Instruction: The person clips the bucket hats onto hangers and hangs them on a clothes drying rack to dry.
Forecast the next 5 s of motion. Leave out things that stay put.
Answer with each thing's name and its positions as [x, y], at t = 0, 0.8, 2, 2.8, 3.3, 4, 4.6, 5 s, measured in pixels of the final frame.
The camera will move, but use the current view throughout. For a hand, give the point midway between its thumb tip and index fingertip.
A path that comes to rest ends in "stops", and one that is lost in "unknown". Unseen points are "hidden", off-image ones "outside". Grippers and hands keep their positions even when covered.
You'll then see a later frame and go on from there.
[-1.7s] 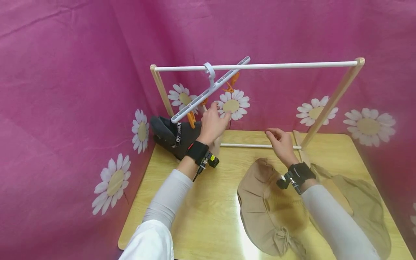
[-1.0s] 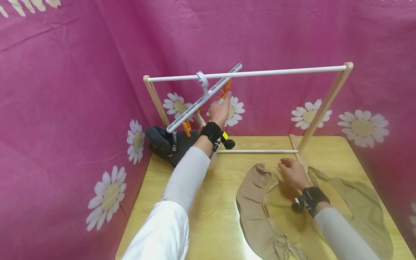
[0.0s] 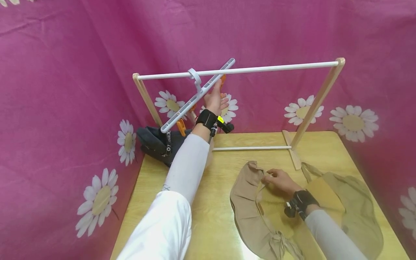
pale lavender hanger with orange clips: [198, 96] [193, 98] [194, 97] [195, 98] [192, 97] stops
tan ruffled sun hat with bow: [256, 213] [256, 217] [255, 219] [255, 215] [253, 215] [249, 218] [249, 222] [248, 230]
left hand: [222, 89] [215, 94] [213, 99] [217, 104] [205, 99] [210, 102] [213, 104] [213, 104]
right hand: [264, 175] [262, 180] [253, 168] [256, 160] [254, 162] [257, 170] [258, 170] [257, 177]

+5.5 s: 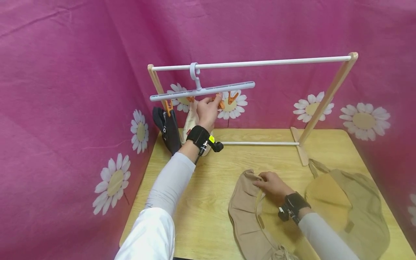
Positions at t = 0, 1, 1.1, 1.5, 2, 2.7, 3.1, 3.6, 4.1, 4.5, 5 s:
tan ruffled sun hat with bow: [254, 220] [252, 210] [252, 209] [250, 205] [248, 196] [244, 182] [240, 178] [234, 170] [228, 163] [225, 160] [223, 159]
right hand: [256, 180] [259, 166] [259, 165] [257, 162] [251, 155] [243, 144] [237, 141] [231, 136] [222, 131] [220, 126] [220, 125]

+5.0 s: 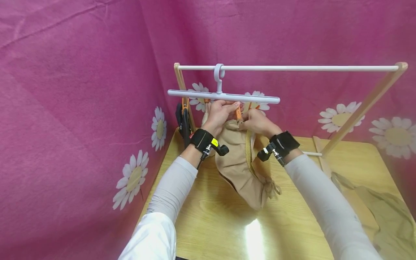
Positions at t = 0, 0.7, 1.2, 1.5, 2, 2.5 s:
right hand: [241, 129] [240, 124] [237, 124] [241, 122] [243, 120] [241, 117]

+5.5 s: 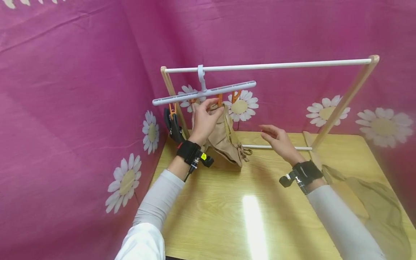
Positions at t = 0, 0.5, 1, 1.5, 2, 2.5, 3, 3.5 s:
tan ruffled sun hat with bow: [224, 139] [232, 150] stops
left hand: [224, 104] [236, 103] [235, 100] [234, 94] [235, 92] [245, 87] [248, 90] [245, 93]
right hand: [261, 130] [315, 148] [350, 163] [346, 168] [346, 174] [343, 173] [316, 162] [265, 136]

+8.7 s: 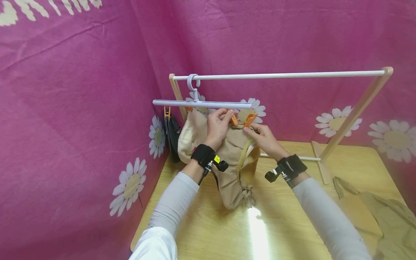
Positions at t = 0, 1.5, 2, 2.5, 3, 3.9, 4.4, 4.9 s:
right hand: [244, 130] [238, 129] [239, 131] [239, 132] [236, 128] [238, 129] [236, 128] [235, 123]

